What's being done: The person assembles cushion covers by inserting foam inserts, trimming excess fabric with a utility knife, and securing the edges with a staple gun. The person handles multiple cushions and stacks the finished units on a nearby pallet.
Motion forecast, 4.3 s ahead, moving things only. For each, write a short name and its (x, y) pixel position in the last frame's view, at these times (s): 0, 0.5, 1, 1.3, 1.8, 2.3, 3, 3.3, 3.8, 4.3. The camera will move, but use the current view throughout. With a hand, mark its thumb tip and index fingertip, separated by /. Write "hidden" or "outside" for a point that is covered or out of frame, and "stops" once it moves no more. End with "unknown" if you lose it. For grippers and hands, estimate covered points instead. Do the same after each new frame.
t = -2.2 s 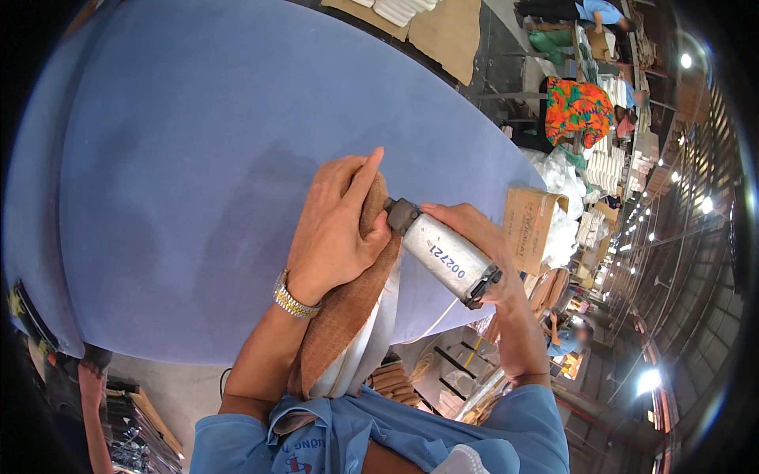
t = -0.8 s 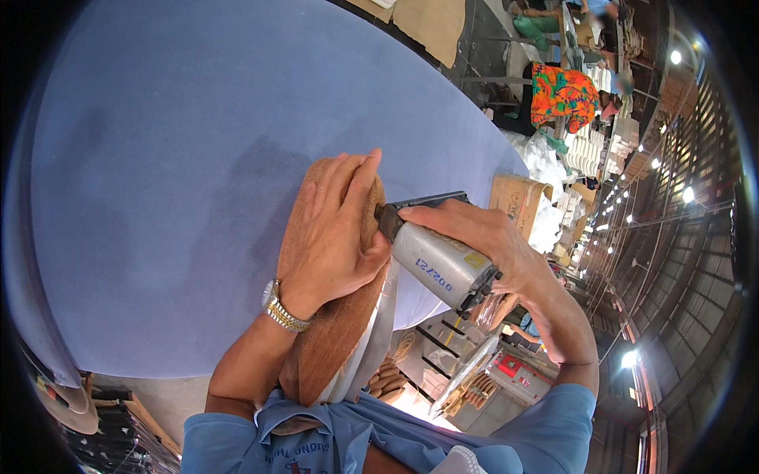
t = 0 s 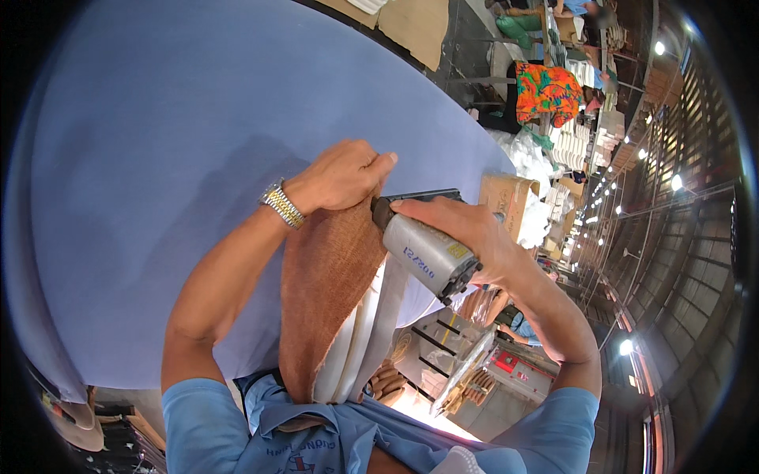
brown fabric-covered cushion with white foam: (338, 278) (340, 279) (333, 283) (325, 273) (470, 456) (459, 420) (413, 427) (366, 473) (292, 439) (368, 472)
silver pneumatic staple gun: (427, 246) (419, 243) (420, 234) (407, 240) (363, 298) (452, 443) stops
left hand: (398, 157)/(368, 188) (395, 154)/(359, 180) (394, 149)/(361, 178) (340, 124)/(343, 162) (608, 410)/(526, 413) (487, 460)/(488, 425) (426, 437)/(433, 473) (390, 445)/outside (354, 464)/outside outside
right hand: (423, 287)/(398, 201) (422, 284)/(392, 190) (413, 272)/(390, 187) (413, 287)/(404, 219) (356, 302)/(365, 273) (540, 371)/(513, 365) (549, 378)/(450, 368) outside (338, 387)/(162, 265) (389, 466)/(308, 453)

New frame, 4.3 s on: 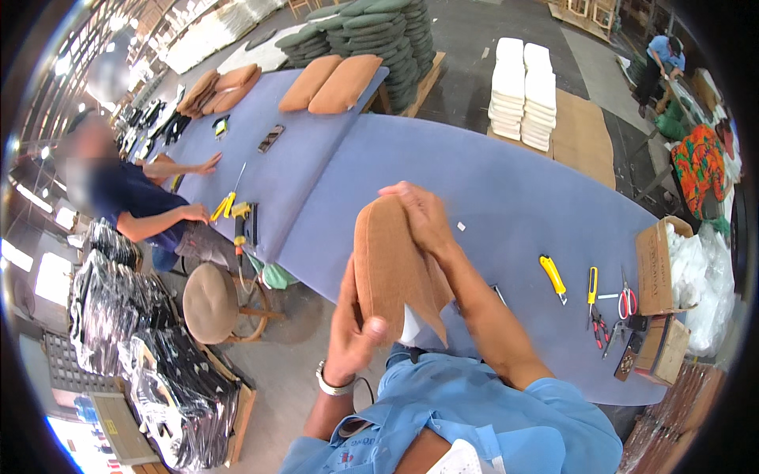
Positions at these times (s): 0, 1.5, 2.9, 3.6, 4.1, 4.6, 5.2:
brown fabric-covered cushion with white foam: (391, 267) (374, 283) (368, 304) (431, 262) (426, 252) (419, 264) (422, 252)
left hand: (393, 318)/(356, 254) (357, 293)/(332, 288) (310, 321)/(306, 307) (423, 339)/(395, 308) (423, 310)/(392, 281) (422, 208)/(398, 188) (418, 257)/(390, 239)
right hand: (402, 184)/(383, 198) (366, 307)/(367, 252) (430, 304)/(424, 319) (454, 244)/(449, 246) (451, 232)/(449, 254) (448, 236)/(445, 256) (449, 232)/(448, 250)

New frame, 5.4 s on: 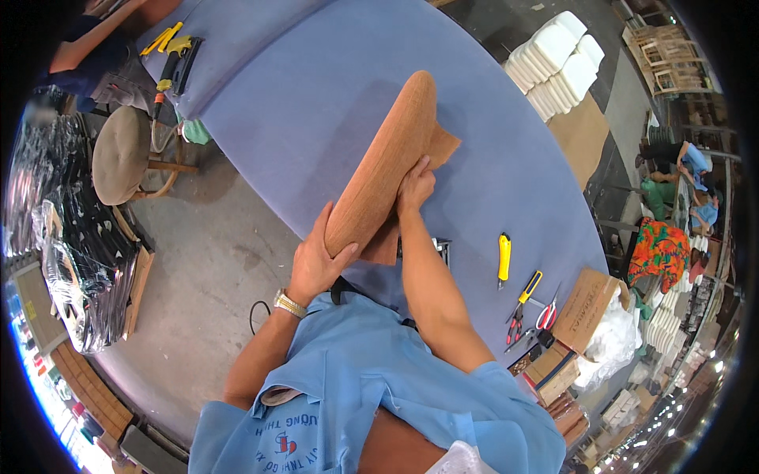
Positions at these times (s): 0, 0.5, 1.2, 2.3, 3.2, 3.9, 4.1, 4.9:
brown fabric-covered cushion with white foam: (385, 168) (390, 166) (374, 182) (379, 211) (368, 165) (366, 188) (360, 184) (359, 164)
left hand: (357, 241)/(329, 198) (358, 242)/(326, 204) (410, 132)/(386, 85) (296, 219)/(319, 215) (302, 224)/(325, 222) (322, 272)/(308, 247) (323, 272)/(305, 245) (305, 259)/(296, 232)
right hand: (425, 153)/(411, 168) (412, 187)/(402, 186) (400, 196)/(395, 196) (390, 189)/(379, 184) (322, 270)/(327, 266) (328, 258)/(334, 253) (325, 259)/(329, 256) (308, 243)/(311, 241)

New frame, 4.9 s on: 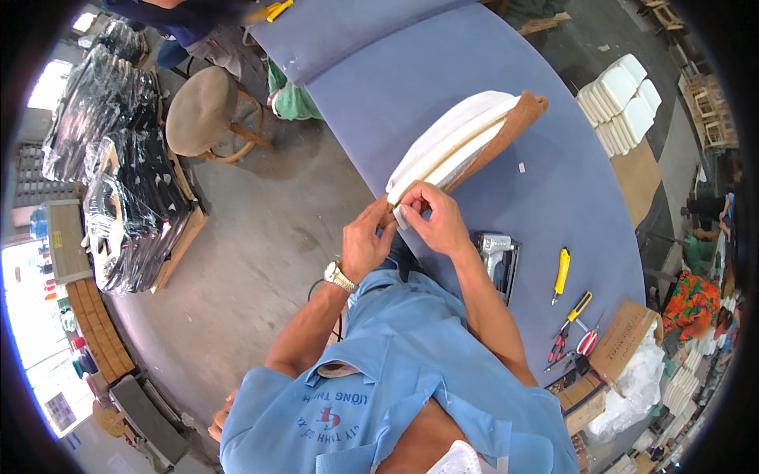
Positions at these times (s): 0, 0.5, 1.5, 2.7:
brown fabric-covered cushion with white foam: (463, 148) (459, 148) (462, 164) (462, 171)
silver pneumatic staple gun: (498, 261) (498, 261) (513, 260) (427, 258)
left hand: (392, 227)/(391, 199) (385, 221)/(384, 194) (397, 234)/(393, 204) (390, 243)/(397, 208)
right hand: (405, 208)/(409, 206) (437, 211)/(434, 207) (500, 259)/(508, 248) (420, 274)/(424, 243)

